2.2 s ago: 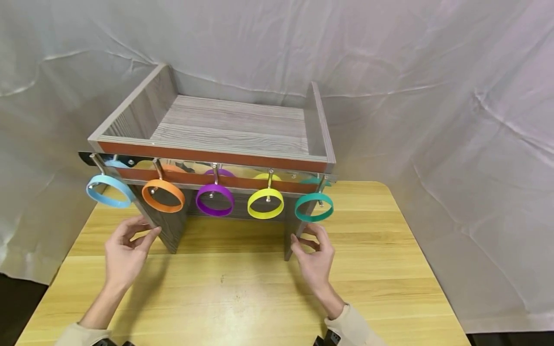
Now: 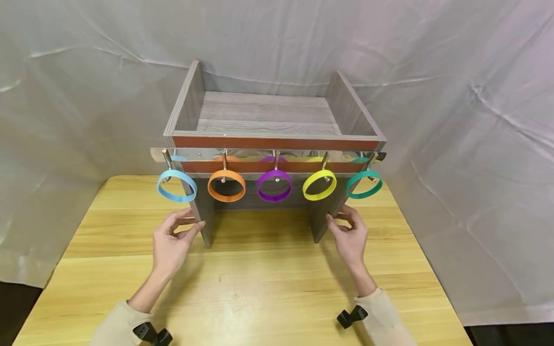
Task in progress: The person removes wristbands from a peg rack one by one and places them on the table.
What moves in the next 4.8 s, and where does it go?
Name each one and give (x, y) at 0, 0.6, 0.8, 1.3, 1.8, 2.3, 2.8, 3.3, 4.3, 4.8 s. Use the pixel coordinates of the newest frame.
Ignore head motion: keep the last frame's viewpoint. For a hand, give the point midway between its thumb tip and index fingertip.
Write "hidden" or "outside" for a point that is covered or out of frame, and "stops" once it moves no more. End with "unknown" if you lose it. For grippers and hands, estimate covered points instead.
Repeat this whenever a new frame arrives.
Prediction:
right hand: (333, 211) (333, 211) (333, 212) (341, 211) (365, 208) (380, 198) (382, 188) (378, 185) (379, 187) (385, 185)

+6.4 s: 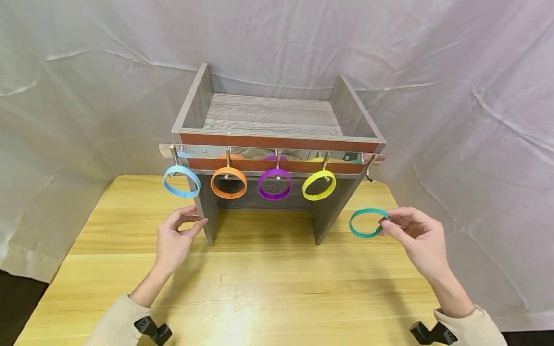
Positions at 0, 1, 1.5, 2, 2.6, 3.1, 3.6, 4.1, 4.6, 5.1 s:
teal wristband: (369, 223) (365, 239) (362, 244) (357, 252) (351, 257) stops
right hand: (386, 220) (378, 237) (374, 242) (368, 250) (362, 254) (361, 254) (361, 253) (363, 254) (363, 257) (369, 254)

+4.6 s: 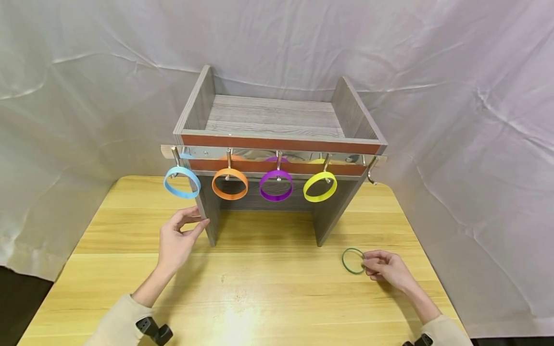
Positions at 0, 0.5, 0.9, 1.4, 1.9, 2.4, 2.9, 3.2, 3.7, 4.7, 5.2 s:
right hand: (365, 259) (371, 256) (373, 249) (363, 241) (356, 234) (350, 227) (343, 212) (338, 204) (333, 196) stops

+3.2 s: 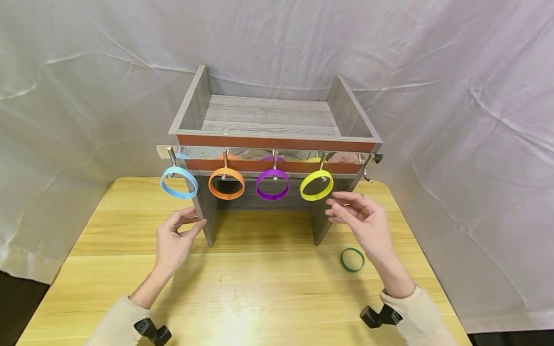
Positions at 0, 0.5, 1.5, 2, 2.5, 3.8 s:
yellow wristband: (317, 185) (317, 185) (317, 186) (318, 188) (319, 189) (324, 206)
right hand: (334, 202) (330, 194) (327, 194) (330, 196) (333, 193) (338, 206)

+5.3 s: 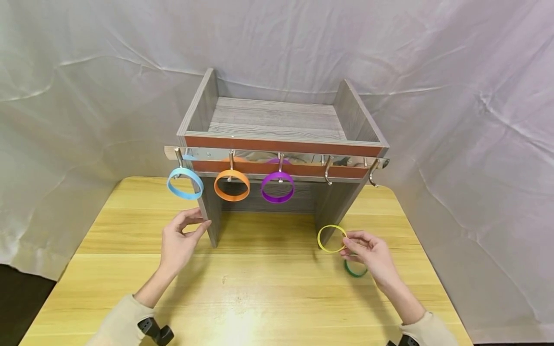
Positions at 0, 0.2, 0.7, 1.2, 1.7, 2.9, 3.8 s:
yellow wristband: (332, 238) (330, 243) (326, 256) (325, 263) stops
right hand: (344, 239) (341, 243) (339, 255) (337, 260) stops

